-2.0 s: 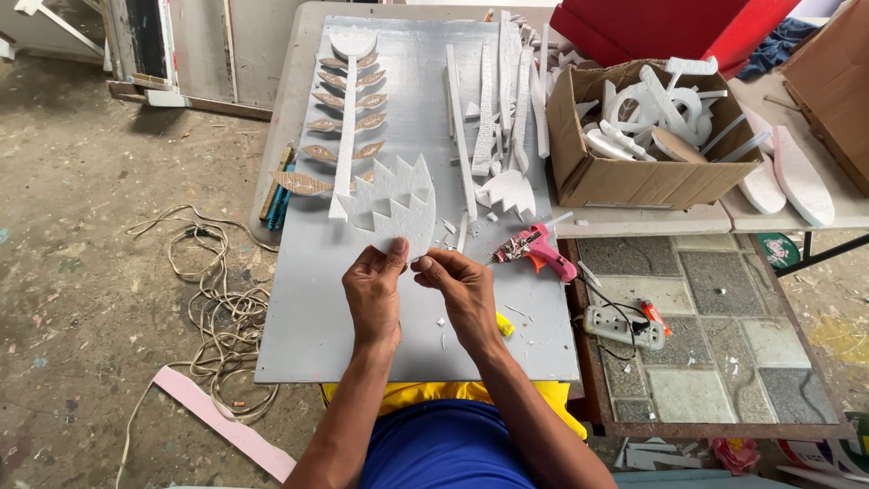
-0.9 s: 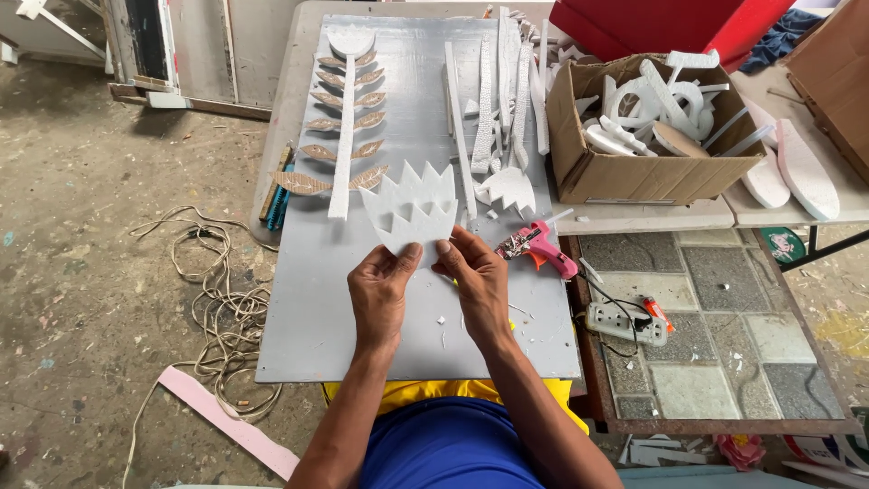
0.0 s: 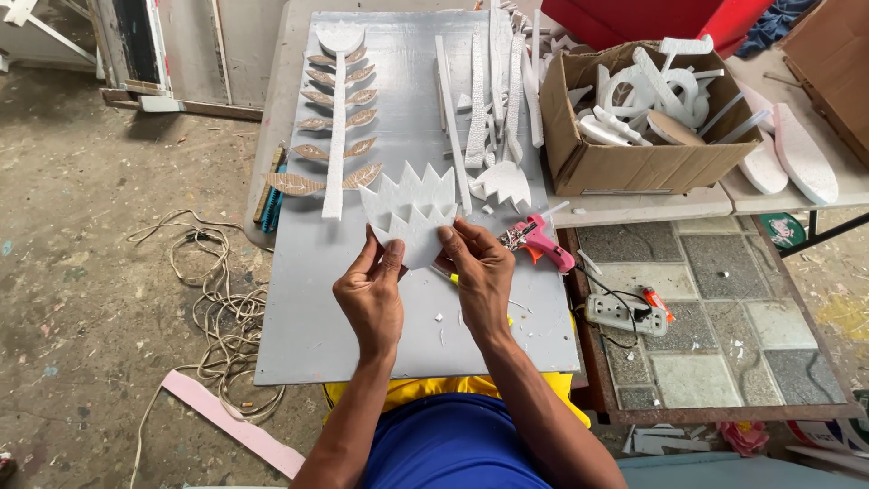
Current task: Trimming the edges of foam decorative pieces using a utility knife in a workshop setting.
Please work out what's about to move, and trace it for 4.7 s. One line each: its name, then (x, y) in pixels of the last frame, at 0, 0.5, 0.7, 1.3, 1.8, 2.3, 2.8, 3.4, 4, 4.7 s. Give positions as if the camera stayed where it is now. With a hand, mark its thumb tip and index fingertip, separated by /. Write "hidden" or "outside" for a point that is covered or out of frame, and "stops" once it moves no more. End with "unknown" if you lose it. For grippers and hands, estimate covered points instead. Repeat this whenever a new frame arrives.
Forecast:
white foam tulip with jagged petals: (410, 217) (410, 217) (406, 214) (401, 215) (421, 219) (406, 224) (419, 224) (426, 227) (414, 228) (416, 226)
left hand: (397, 244)/(373, 227) (398, 242)/(375, 225) (398, 239)/(378, 223) (389, 239)/(366, 223) (410, 240)/(398, 233) (389, 234)/(390, 236) (409, 243)/(399, 241) (413, 248)/(400, 242) (398, 245)/(392, 240) (403, 249)/(402, 250)
right hand: (443, 231)/(449, 218) (444, 229)/(448, 217) (443, 229)/(449, 218) (437, 232)/(444, 211) (436, 239)/(443, 223) (450, 231)/(456, 213) (437, 228)/(441, 224) (451, 227)/(451, 230) (482, 229)/(475, 242) (468, 221)/(450, 227)

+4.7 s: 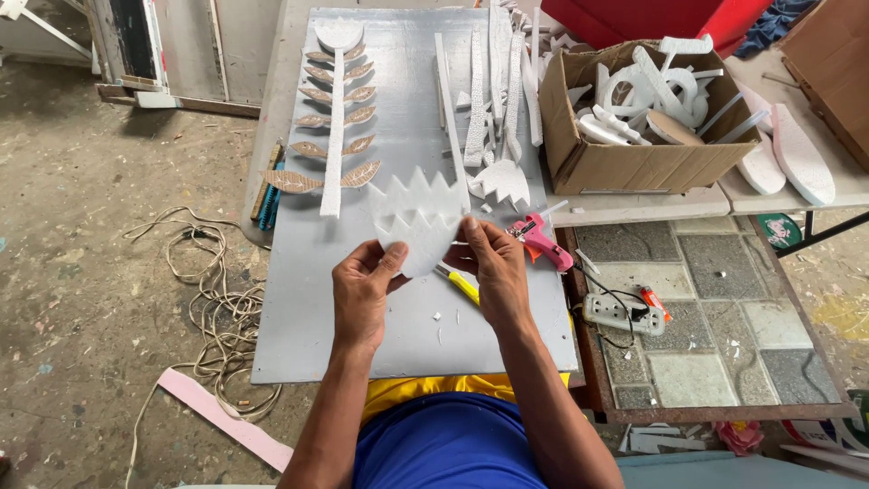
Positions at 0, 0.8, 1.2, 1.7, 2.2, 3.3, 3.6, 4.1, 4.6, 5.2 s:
white foam tulip with jagged petals: (415, 223) (369, 202) (373, 201) (383, 215) (374, 206) (380, 205) (381, 206) (380, 205) (377, 205) (370, 203)
yellow utility knife: (463, 284) (457, 281) (469, 242) (432, 210) (439, 226) (433, 218) (432, 216) (432, 220) (429, 227) (433, 237)
left hand: (403, 246)/(402, 247) (367, 220)/(364, 221) (379, 225)/(376, 221) (399, 236)/(388, 222) (393, 218)/(377, 207) (401, 216)/(379, 205) (404, 215)/(383, 206) (405, 214)/(384, 206) (399, 216)/(380, 210) (385, 211)/(371, 206)
right hand: (468, 218)/(450, 224) (470, 299)/(479, 278) (474, 265)/(474, 258) (417, 225)/(415, 224) (443, 245)/(437, 230) (433, 239)/(428, 222) (430, 237)/(427, 221) (429, 243)/(428, 229) (428, 251)/(426, 237) (434, 258)/(432, 249)

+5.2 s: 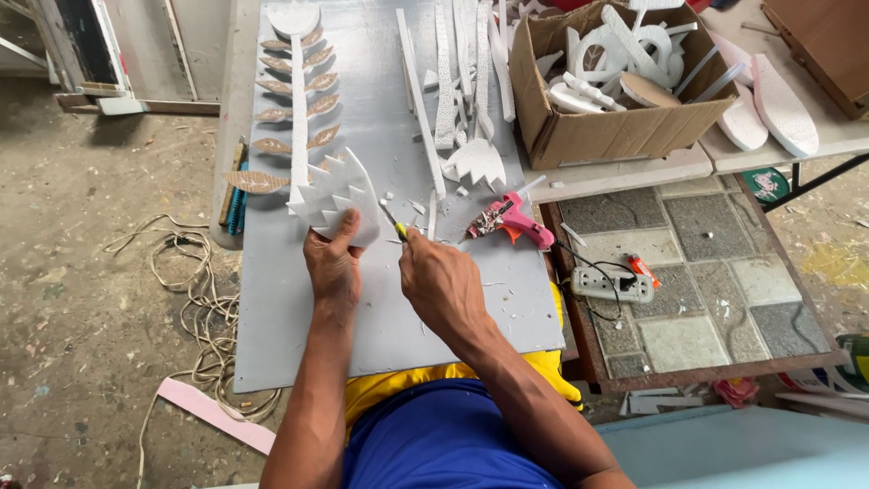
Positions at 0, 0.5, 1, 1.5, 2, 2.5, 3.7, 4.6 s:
white foam tulip with jagged petals: (338, 197) (337, 200) (337, 198) (335, 195) (331, 204) (365, 228) (389, 209) (384, 191)
yellow utility knife: (401, 230) (395, 211) (387, 225) (390, 242) (408, 194) (413, 183) (450, 194) (445, 186)
left hand: (355, 205)/(340, 200) (347, 207)/(339, 203) (356, 204)/(340, 198) (356, 202)/(338, 196) (344, 203)/(331, 206) (295, 199)/(289, 195) (373, 223)/(362, 207) (369, 217)/(351, 188)
right hand: (409, 250)/(407, 239) (403, 228)/(398, 212) (396, 248)/(394, 229) (402, 264)/(401, 253) (384, 208)/(386, 194) (399, 217)/(400, 209) (429, 206)/(428, 190) (419, 201)/(424, 175)

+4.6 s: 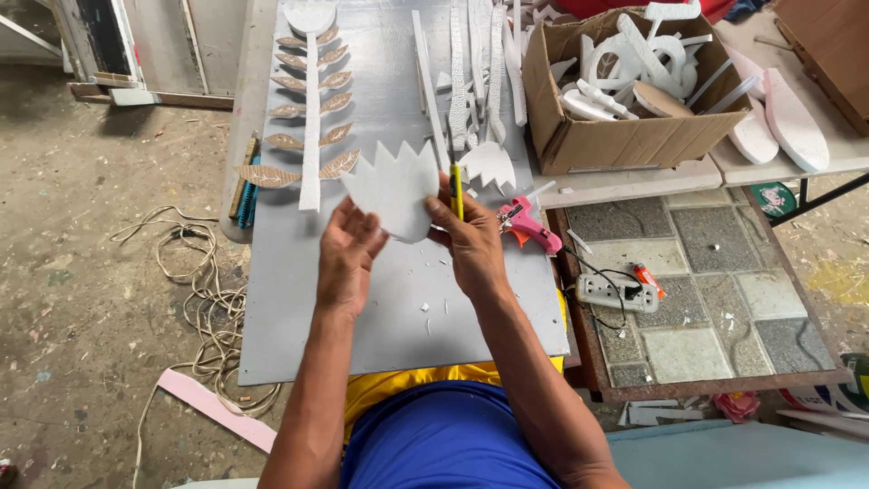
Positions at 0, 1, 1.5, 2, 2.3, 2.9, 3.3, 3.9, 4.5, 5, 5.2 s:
white foam tulip with jagged petals: (395, 190) (352, 187) stops
yellow utility knife: (456, 187) (407, 204) (404, 208) (404, 209) (402, 205) (400, 209) (399, 211) (397, 218) (397, 227) (397, 218) (400, 218)
left hand: (380, 215)/(362, 186) (374, 197)/(363, 188) stops
right hand: (429, 202)/(435, 175) (411, 225)/(413, 206) (412, 231)/(410, 212) (411, 231)/(410, 220) (411, 226)/(409, 217) (410, 228)/(410, 220) (408, 231)/(408, 229) (406, 237)/(406, 234) (404, 249)/(407, 250) (407, 240)/(407, 239) (409, 237)/(409, 238)

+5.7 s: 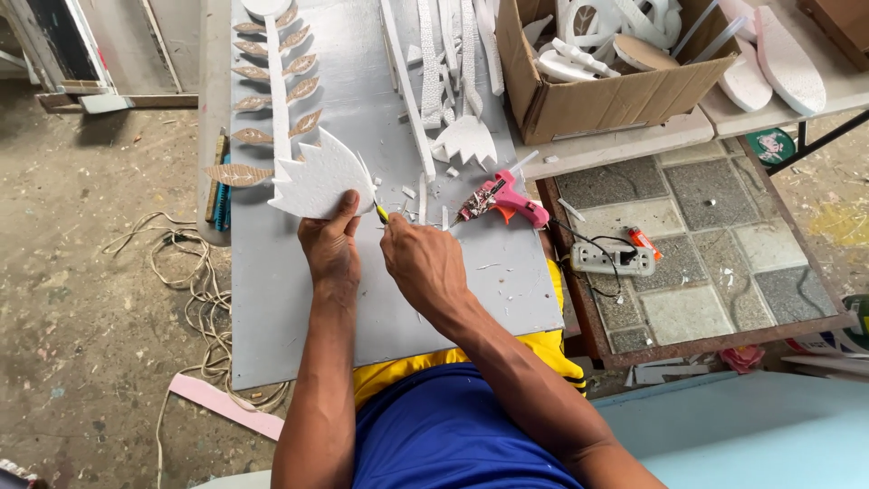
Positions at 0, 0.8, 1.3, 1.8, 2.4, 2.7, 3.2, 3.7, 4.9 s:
white foam tulip with jagged petals: (322, 178) (311, 178) (316, 183) (315, 186) (319, 185) (319, 185) (323, 167) (345, 166) (347, 214)
yellow utility knife: (382, 213) (400, 224) (389, 209) (380, 214) (381, 212) (379, 203) (406, 177) (417, 189) (421, 180)
left hand: (358, 189)/(340, 184) (339, 184)/(327, 182) (336, 191)/(332, 194) (337, 191)/(336, 200) (341, 192)/(342, 200) (341, 188)/(341, 196) (346, 184)/(341, 188) (366, 188)/(363, 175) (365, 222)/(399, 199)
right hand: (393, 233)/(394, 232) (410, 246)/(413, 252) (397, 230)/(397, 218) (391, 242)/(391, 228) (389, 245)/(392, 231) (386, 235)/(387, 229) (417, 199)/(416, 191) (385, 204)/(391, 192) (383, 195)/(403, 171)

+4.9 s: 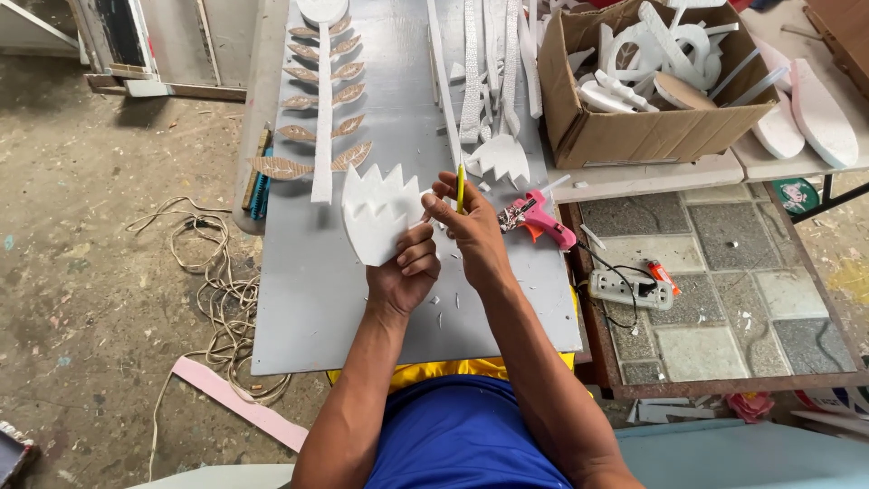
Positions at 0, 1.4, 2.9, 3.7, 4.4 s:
white foam tulip with jagged petals: (382, 213) (391, 178) (398, 227) stops
yellow utility knife: (460, 187) (471, 194) (448, 199) (429, 205) (422, 202)
left hand: (397, 223)/(433, 204) (396, 189)/(402, 191) (409, 204)/(404, 194) stops
right hand: (425, 198)/(443, 178) (438, 204)/(445, 192) (453, 216)/(455, 198) (441, 221)/(433, 210) (436, 218)/(432, 217)

